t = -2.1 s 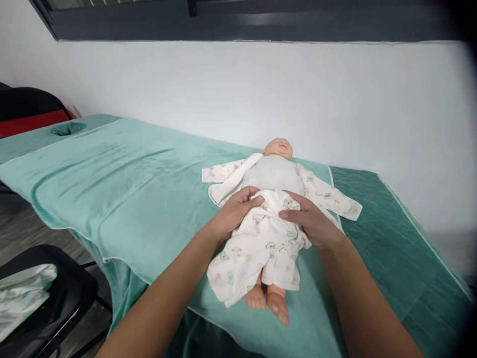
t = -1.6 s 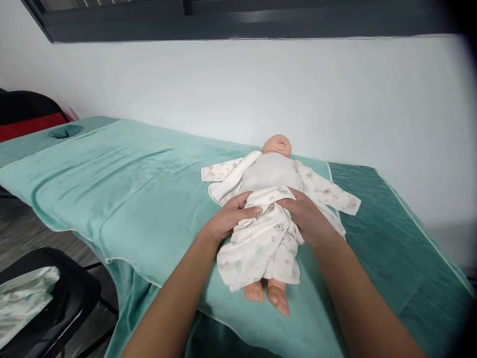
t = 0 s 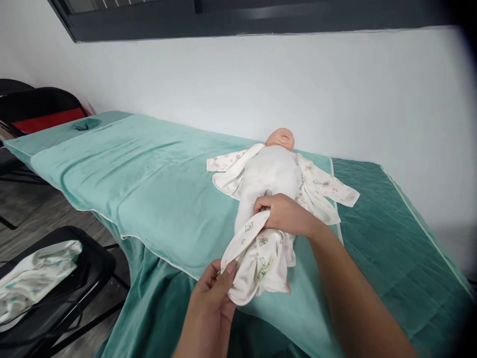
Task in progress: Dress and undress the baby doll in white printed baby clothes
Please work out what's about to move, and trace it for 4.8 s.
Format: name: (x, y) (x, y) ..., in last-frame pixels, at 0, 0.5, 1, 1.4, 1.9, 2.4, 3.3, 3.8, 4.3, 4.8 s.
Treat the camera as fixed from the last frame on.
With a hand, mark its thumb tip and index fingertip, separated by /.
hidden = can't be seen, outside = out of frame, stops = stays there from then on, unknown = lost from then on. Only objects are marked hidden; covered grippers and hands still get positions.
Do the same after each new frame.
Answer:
white printed baby pants: (259, 259) (260, 255) (260, 248) (250, 234) (256, 217) (257, 218) (262, 216) (265, 216) (264, 213) (265, 208)
left hand: (237, 261)/(240, 258) (237, 259)/(241, 253) (238, 258)/(239, 243) (222, 212)/(227, 204) (237, 183)/(238, 175) (237, 199)/(238, 197) (229, 182)/(229, 196) (276, 184)/(264, 179) (254, 152)/(240, 164) (256, 160)/(246, 168)
right hand: (258, 222)/(258, 220) (255, 227)/(257, 224) (254, 223)/(260, 226) (250, 219)/(255, 220) (263, 195)/(265, 197) (261, 191)/(264, 198) (290, 177)/(283, 180) (290, 178)/(294, 177) (299, 179)/(300, 177) (292, 157)/(294, 152)

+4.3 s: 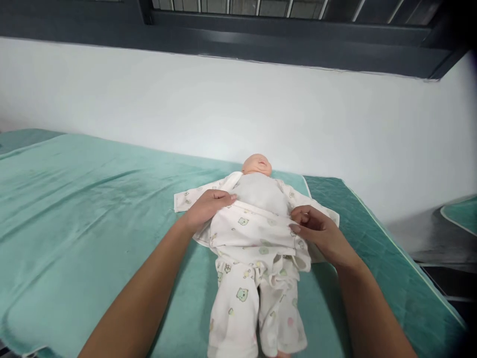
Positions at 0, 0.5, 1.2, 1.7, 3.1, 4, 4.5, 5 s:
left hand: (238, 195)/(221, 207) (241, 201)/(228, 210) (241, 194)/(240, 197) (236, 199)/(233, 201) (214, 183)/(210, 188) (200, 186)/(203, 180) (218, 190)/(219, 183) (217, 191)/(216, 182)
right hand: (294, 223)/(293, 217) (281, 195)/(281, 187) (269, 206)/(265, 204) (281, 202)/(283, 198) (308, 195)/(308, 189) (288, 198)/(285, 196) stops

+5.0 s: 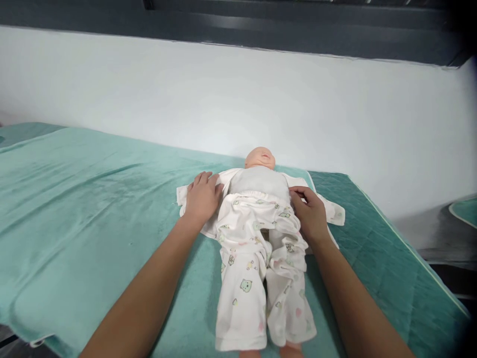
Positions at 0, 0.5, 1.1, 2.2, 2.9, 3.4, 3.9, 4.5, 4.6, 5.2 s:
white printed baby pants: (262, 262) (262, 262) (263, 262) (262, 262) (263, 261) (263, 262) (263, 263) (264, 259) (264, 258) (244, 257)
left hand: (220, 185)/(219, 176) (237, 186)/(241, 183) (249, 199)/(248, 193) (250, 201)/(249, 195) (250, 201)/(249, 195) (247, 193)/(250, 195) (251, 201)/(250, 197) (237, 183)/(231, 187) (235, 184)/(230, 187) (235, 186)/(227, 193)
right hand: (292, 193)/(288, 191) (292, 193)/(289, 191) (290, 191)/(289, 191) (290, 191)/(290, 191) (287, 194)/(282, 196) (285, 193)/(282, 198) (275, 206)/(285, 207) (283, 206)/(298, 220) (290, 206)/(304, 220) (285, 205)/(286, 209)

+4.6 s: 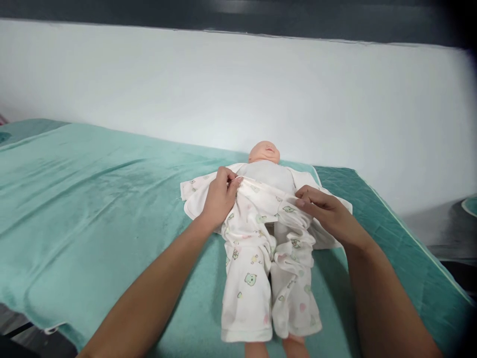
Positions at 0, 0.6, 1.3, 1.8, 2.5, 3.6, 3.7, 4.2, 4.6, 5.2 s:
white printed baby pants: (268, 253) (249, 252) (248, 254) (262, 254) (264, 256) (263, 255) (263, 254) (264, 256) stops
left hand: (239, 178)/(234, 181) (239, 180)/(231, 188) (234, 185)/(228, 197) (240, 189)/(234, 195) (242, 200)/(237, 199) (237, 193)/(232, 194) (237, 196)/(233, 197) (233, 213)/(237, 205) (241, 205)/(240, 200) (241, 203)/(239, 201)
right hand: (296, 200)/(310, 215) (291, 199)/(292, 203) (288, 222)/(285, 220) (298, 219)/(293, 212) (296, 215)/(298, 209) (292, 214)/(294, 209) stops

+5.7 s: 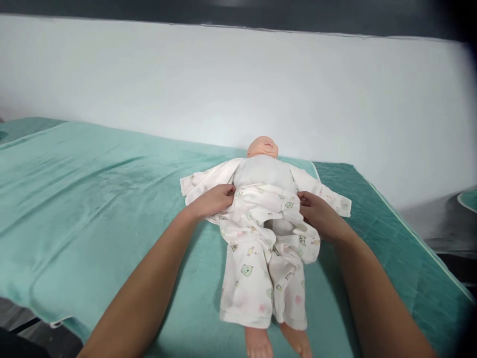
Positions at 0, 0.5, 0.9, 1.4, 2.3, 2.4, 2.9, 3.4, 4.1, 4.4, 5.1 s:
left hand: (236, 201)/(239, 202) (241, 206)/(245, 197) (242, 201)/(249, 195) (243, 203)/(253, 192) (241, 202)/(252, 193) (240, 201)/(250, 194) (243, 201)/(250, 192) (250, 201)/(250, 190) (244, 199)/(249, 187) (239, 197)/(248, 190) (238, 199)/(245, 190)
right hand: (289, 210)/(292, 202) (288, 209)/(295, 202) (290, 203)/(298, 197) (292, 209)/(292, 198) (292, 214)/(282, 202) (292, 213)/(282, 202) (290, 210)/(282, 195) (289, 210)/(281, 194) (289, 205)/(281, 191) (288, 205)/(282, 197) (284, 204)/(277, 193)

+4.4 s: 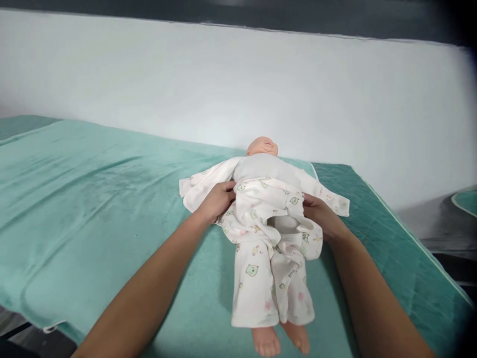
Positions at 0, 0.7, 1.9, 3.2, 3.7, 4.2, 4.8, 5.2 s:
left hand: (239, 198)/(248, 191) (238, 200)/(244, 191) (234, 189)/(236, 180) (251, 169)/(248, 172) (246, 171)/(246, 169) (249, 174)/(248, 173) (241, 164)/(239, 164) (242, 168)/(246, 165)
right hand: (289, 207)/(282, 198) (285, 205)/(277, 194) (291, 200)/(293, 193) (280, 173)/(282, 176) (289, 180)/(288, 177) (286, 185)/(289, 188) (279, 165)/(283, 170) (281, 177)/(280, 178)

